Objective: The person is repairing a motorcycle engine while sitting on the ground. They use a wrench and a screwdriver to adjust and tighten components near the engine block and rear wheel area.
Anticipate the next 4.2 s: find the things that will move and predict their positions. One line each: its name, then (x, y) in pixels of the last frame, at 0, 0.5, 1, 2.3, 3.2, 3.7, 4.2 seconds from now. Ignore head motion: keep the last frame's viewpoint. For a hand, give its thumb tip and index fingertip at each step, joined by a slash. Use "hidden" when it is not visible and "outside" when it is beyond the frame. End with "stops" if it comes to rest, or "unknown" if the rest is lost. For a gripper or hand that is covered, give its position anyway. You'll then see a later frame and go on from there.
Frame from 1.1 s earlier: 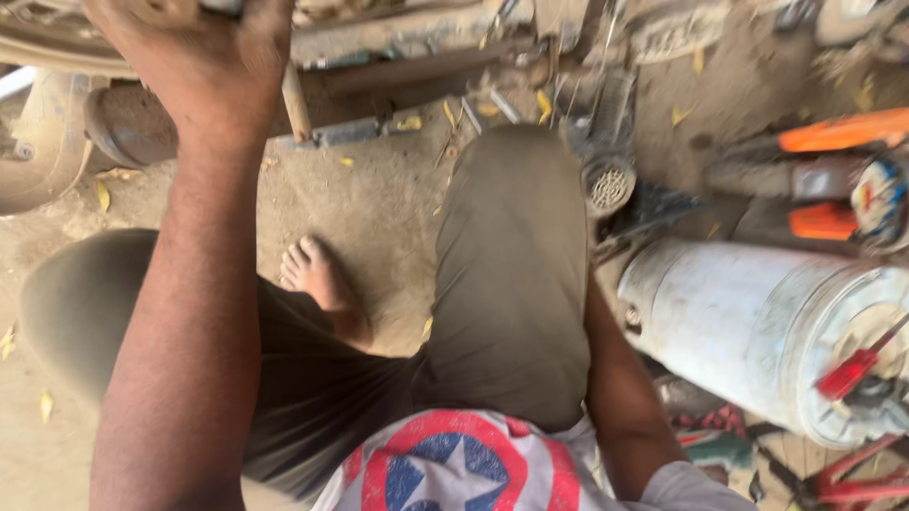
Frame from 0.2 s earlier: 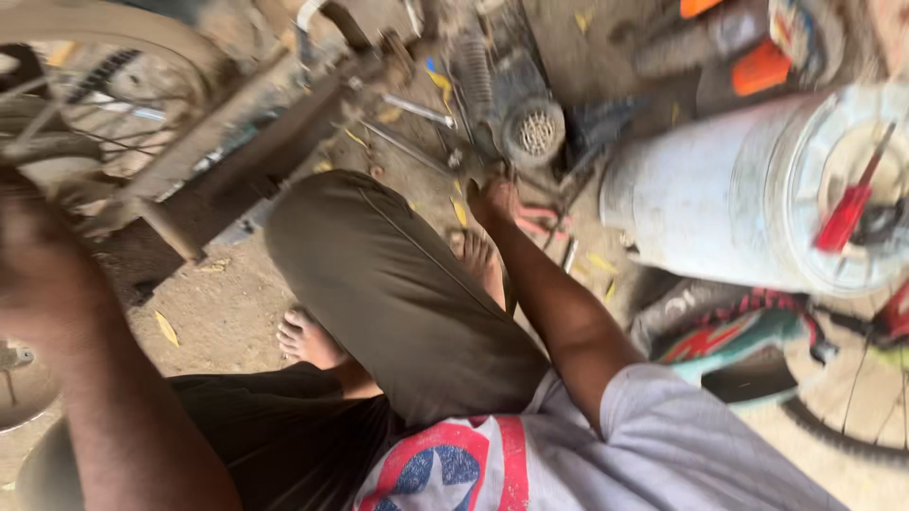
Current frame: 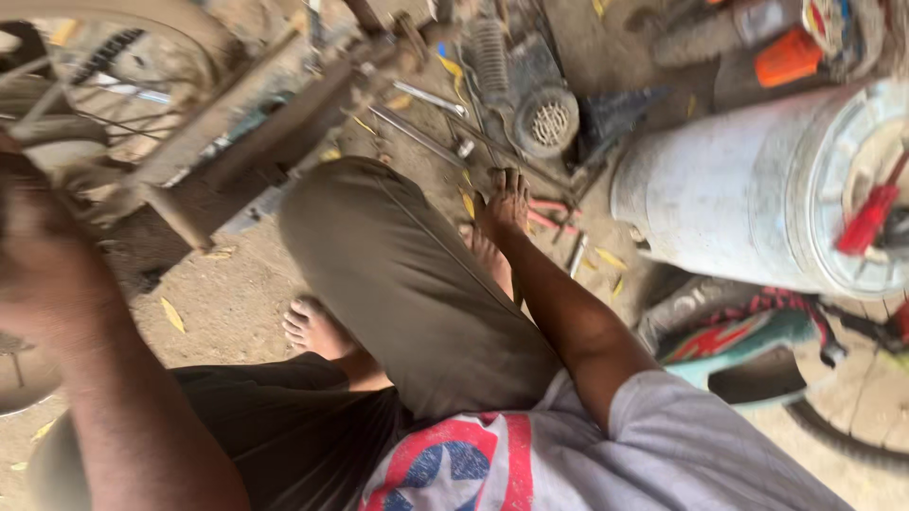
long steel socket wrench: (508, 156) (514, 157) (521, 158) (505, 134) (315, 34) outside (198, 45)
left hand: (45, 186)/(17, 178) (55, 106)/outside (58, 119)/outside (63, 176)/outside outside unknown
right hand: (471, 186)/(489, 157) (417, 181)/(422, 154) (516, 149)/(521, 138) (559, 89)/(503, 99) (333, 124)/(357, 59) (221, 118)/(257, 37) (227, 119)/(274, 84)

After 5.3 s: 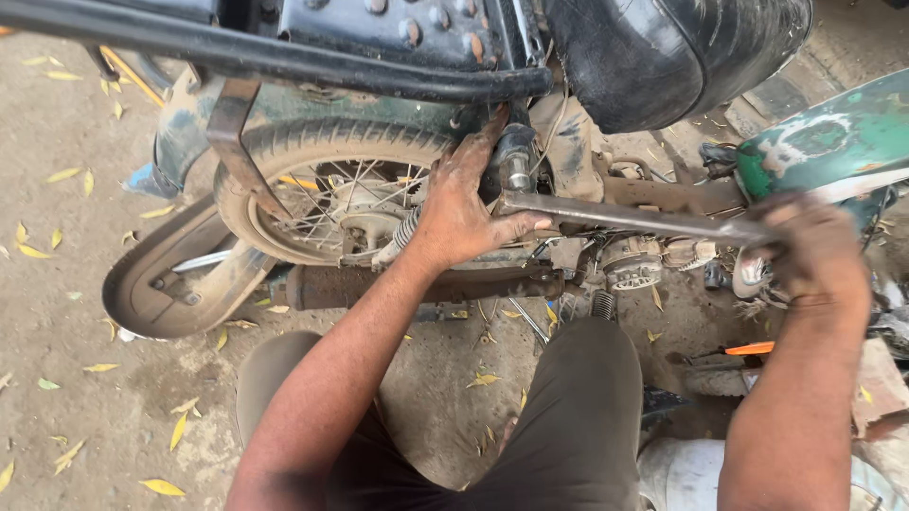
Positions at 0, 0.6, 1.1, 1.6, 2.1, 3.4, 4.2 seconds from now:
long steel socket wrench: (646, 221) (741, 101) (344, 245) (427, 206) (656, 228) (349, 258) (650, 225)
left hand: (548, 226)/(499, 111) (545, 216)/(490, 108) (496, 202)/(446, 171) (507, 245)/(482, 166) (524, 239)/(487, 139) (534, 257)/(477, 151) (558, 241)/(502, 122)
right hand: (776, 214)/(754, 215) outside (321, 245)/(320, 226) (421, 233)/(407, 206) (724, 204)/(681, 228) (307, 238)/(303, 230) (717, 203)/(676, 227)

